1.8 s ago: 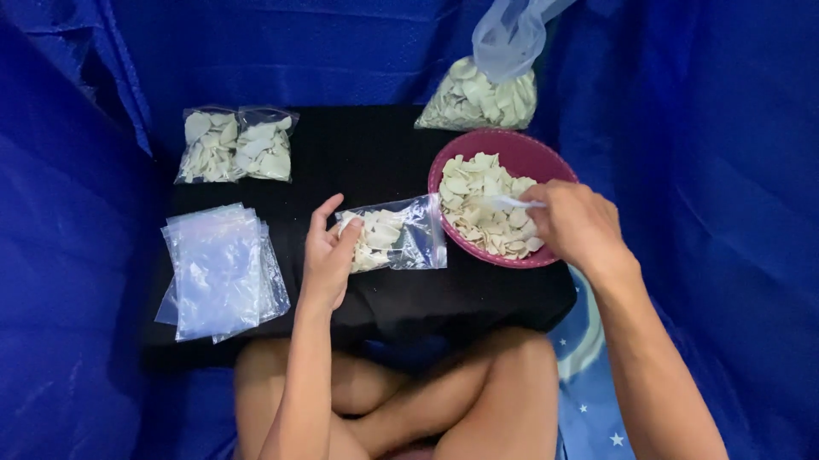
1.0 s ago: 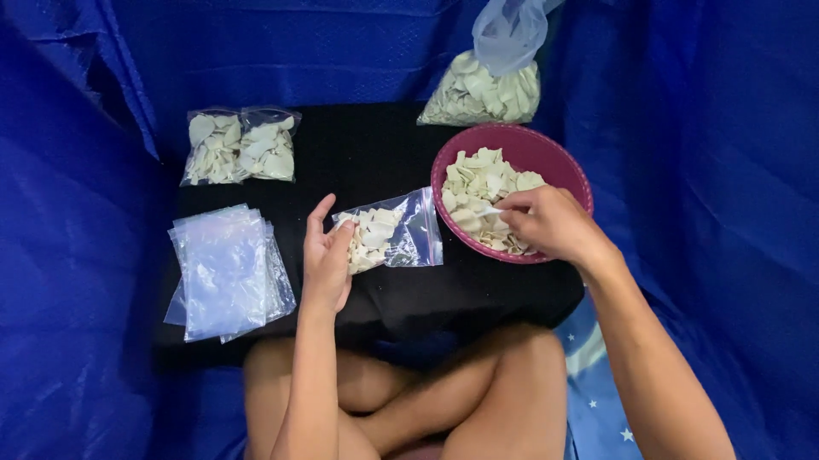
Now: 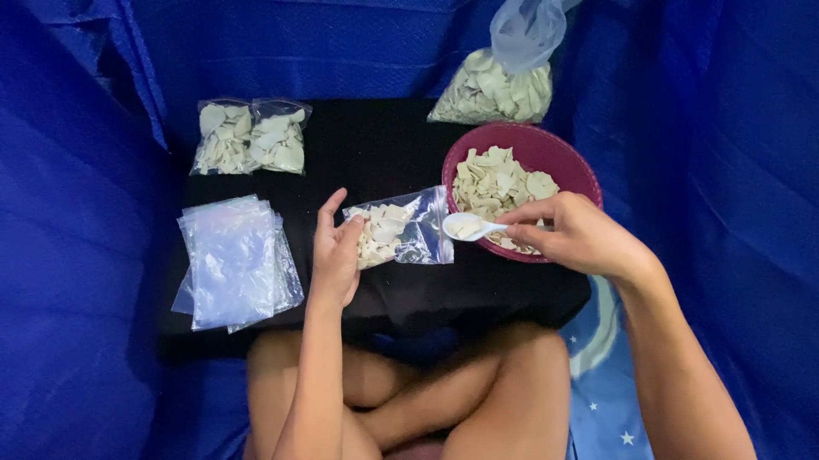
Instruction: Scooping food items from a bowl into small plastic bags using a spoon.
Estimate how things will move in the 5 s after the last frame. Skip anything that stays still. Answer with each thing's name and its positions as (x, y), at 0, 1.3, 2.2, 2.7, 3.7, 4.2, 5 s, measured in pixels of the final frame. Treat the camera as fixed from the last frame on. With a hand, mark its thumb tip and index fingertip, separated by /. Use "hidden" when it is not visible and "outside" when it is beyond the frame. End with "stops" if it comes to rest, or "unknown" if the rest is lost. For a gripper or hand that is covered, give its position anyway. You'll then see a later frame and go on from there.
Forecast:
white plastic spoon: (486, 227) (519, 221) (512, 220) (506, 218) (473, 224) (492, 222) (481, 218)
right hand: (519, 239)/(500, 232) (539, 223)/(531, 219) (533, 229)/(519, 223) (533, 228)/(518, 218) (498, 230)/(481, 226) (518, 230)/(500, 224) (501, 227)/(485, 219)

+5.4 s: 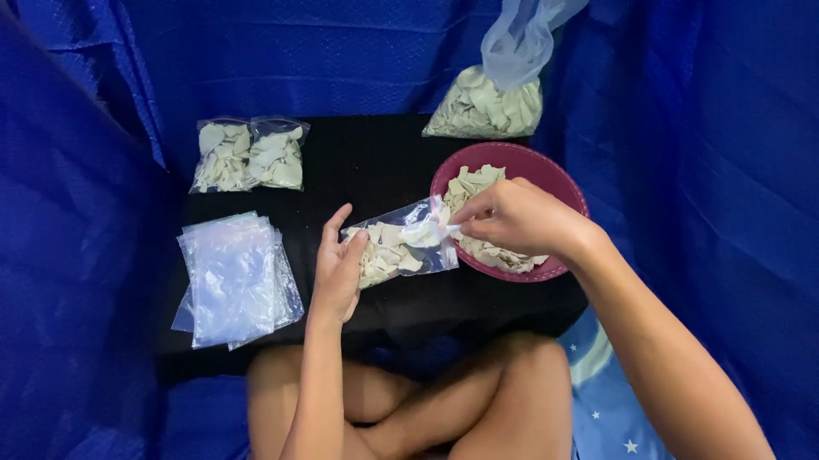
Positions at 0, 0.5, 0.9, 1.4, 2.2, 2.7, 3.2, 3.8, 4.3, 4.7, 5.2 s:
small clear zip bag of chips: (399, 244) (396, 243) (390, 233) (350, 223) (333, 240) (336, 251) (339, 251) (339, 251) (355, 253) (357, 238) (338, 232)
white plastic spoon: (444, 230) (457, 217) (505, 207) (500, 232) stops
small pale chip: hidden hidden (364, 296) (364, 296) (396, 221) (391, 230) (386, 243) (393, 241) (374, 231) hidden hidden
left hand: (361, 238)/(348, 210) (359, 235)/(346, 209) (353, 228)/(340, 203) (305, 229)/(286, 204) (283, 246)/(263, 220) (292, 249)/(274, 220) (293, 249)/(276, 221) (293, 250)/(277, 221) (315, 252)/(299, 223) (333, 248)/(311, 218) (366, 245)/(363, 228)
right hand: (465, 232)/(454, 230) (484, 228)/(473, 221) (535, 215)/(527, 212) (367, 312)/(365, 288) (402, 230)/(393, 212) (401, 234)/(398, 225) (399, 243)/(394, 233) (405, 242)/(400, 231) (388, 227)/(384, 225) (388, 212)/(384, 206) (374, 225)/(390, 172)

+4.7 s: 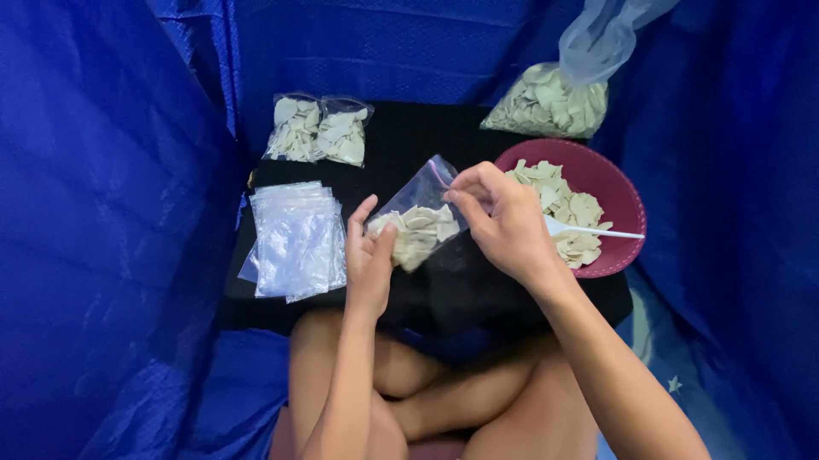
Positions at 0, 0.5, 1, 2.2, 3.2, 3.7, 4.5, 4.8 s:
small clear zip bag of chips: (417, 221) (398, 213) (418, 216) (444, 224) (448, 226) (454, 238) (471, 258) (473, 260)
white plastic spoon: (580, 230) (580, 230) (580, 230) (573, 192) (604, 241) (593, 235) (594, 220) (595, 214)
left hand: (391, 228)/(373, 197) (424, 229)/(423, 212) (427, 227)/(435, 219) (445, 225)/(452, 213) (451, 228)/(456, 215) (460, 237)/(458, 213) (481, 251)/(473, 243) (477, 240)/(479, 249)
right hand: (454, 198)/(450, 191) (438, 210)/(461, 159) (569, 206)/(564, 197) (569, 214)/(559, 208) (601, 252)/(584, 253) (592, 248)/(570, 242) (587, 232)/(569, 223) (583, 229)/(563, 215)

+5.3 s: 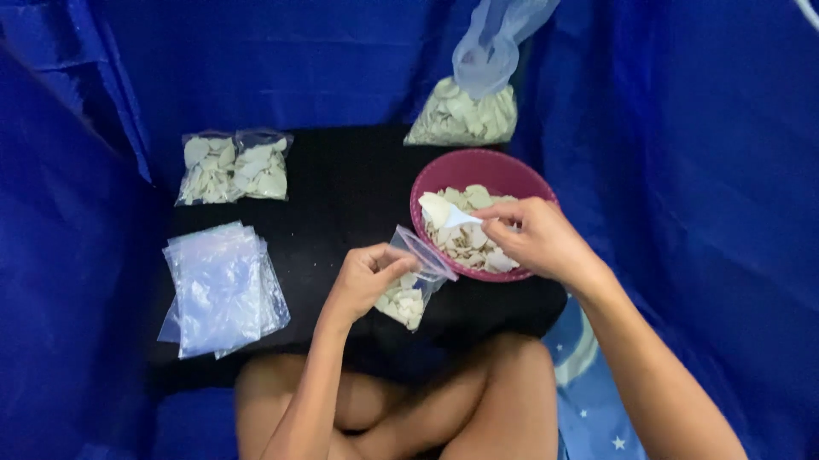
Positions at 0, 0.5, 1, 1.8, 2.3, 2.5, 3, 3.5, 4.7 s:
small clear zip bag of chips: (412, 280) (409, 276) (412, 279) (403, 266) (409, 271) (399, 266) (401, 268) (408, 267) (370, 275)
white plastic spoon: (471, 218) (466, 226) (466, 225) (481, 232) (481, 229) (483, 233) (474, 240) (466, 249) (404, 246)
left hand: (417, 265)/(419, 263) (425, 262)/(415, 250) (409, 249)/(427, 249) (426, 266)/(382, 208) (438, 294)/(395, 201) (430, 287)/(381, 205) (430, 285)/(398, 213) (421, 283)/(409, 208) (374, 260)/(377, 257)
right hand: (491, 234)/(475, 223) (483, 240)/(468, 230) (481, 239)/(466, 226) (503, 240)/(487, 237) (500, 239)/(482, 234) (506, 241)/(489, 237) (501, 248)/(482, 244) (489, 252)/(478, 254) (421, 241)/(426, 244)

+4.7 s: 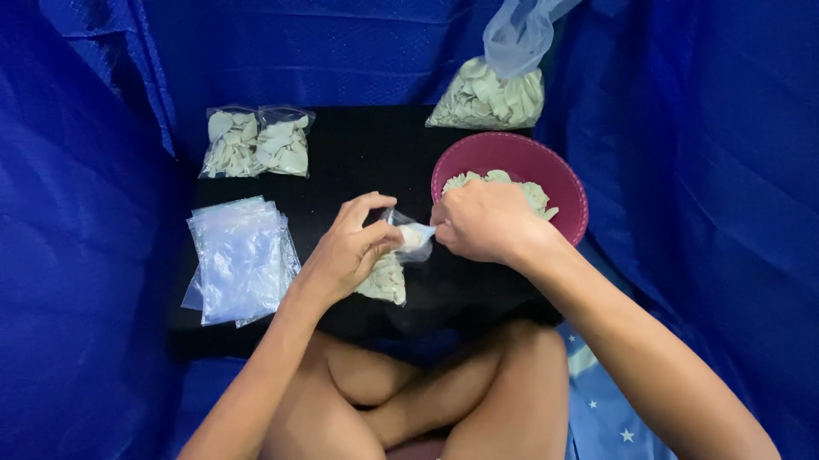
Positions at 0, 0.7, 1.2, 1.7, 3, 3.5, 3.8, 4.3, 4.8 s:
small clear zip bag of chips: (393, 258) (402, 231) (366, 215) (347, 236) (346, 238) (353, 232) (354, 234) (360, 239) (364, 245)
white plastic spoon: (427, 231) (512, 219) stops
left hand: (397, 243)/(401, 240) (397, 213)/(400, 212) (314, 242)/(322, 221) (335, 242)/(323, 237) (320, 246)/(288, 223) (323, 238)/(325, 230) (304, 231)/(321, 226) (317, 225)/(339, 223) (313, 227)/(340, 229)
right hand: (446, 227)/(450, 231) (511, 206)/(509, 181) (389, 214)/(376, 204) (385, 238)/(394, 211) (388, 238)/(399, 201) (391, 246)/(389, 235) (394, 242)/(392, 234) (390, 247)/(408, 215) (391, 249)/(390, 235)

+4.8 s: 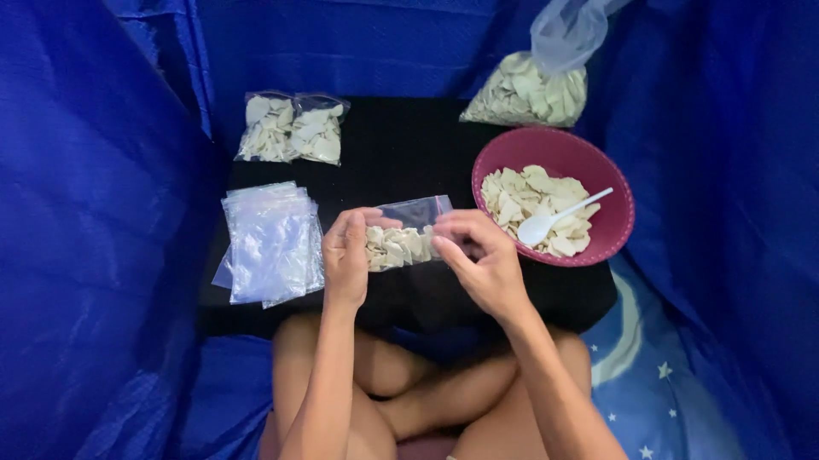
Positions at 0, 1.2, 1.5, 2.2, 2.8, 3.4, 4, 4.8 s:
small clear zip bag of chips: (404, 235) (442, 237) (442, 236) stops
white plastic spoon: (561, 215) (565, 210) (542, 203) (550, 207) (550, 215) (553, 215) (554, 226) (530, 212)
left hand: (354, 213)/(380, 216) (388, 210)/(412, 213) (389, 209)/(413, 212) (392, 206)/(415, 211) (398, 204)/(428, 207) (397, 204)/(425, 203) stops
right hand: (433, 241)/(434, 227) (591, 220)/(584, 223) (556, 213)/(548, 212) (567, 222)/(559, 212) (566, 229)/(560, 218) (567, 227)/(562, 218) (573, 236)/(567, 229) (544, 225)/(539, 217)

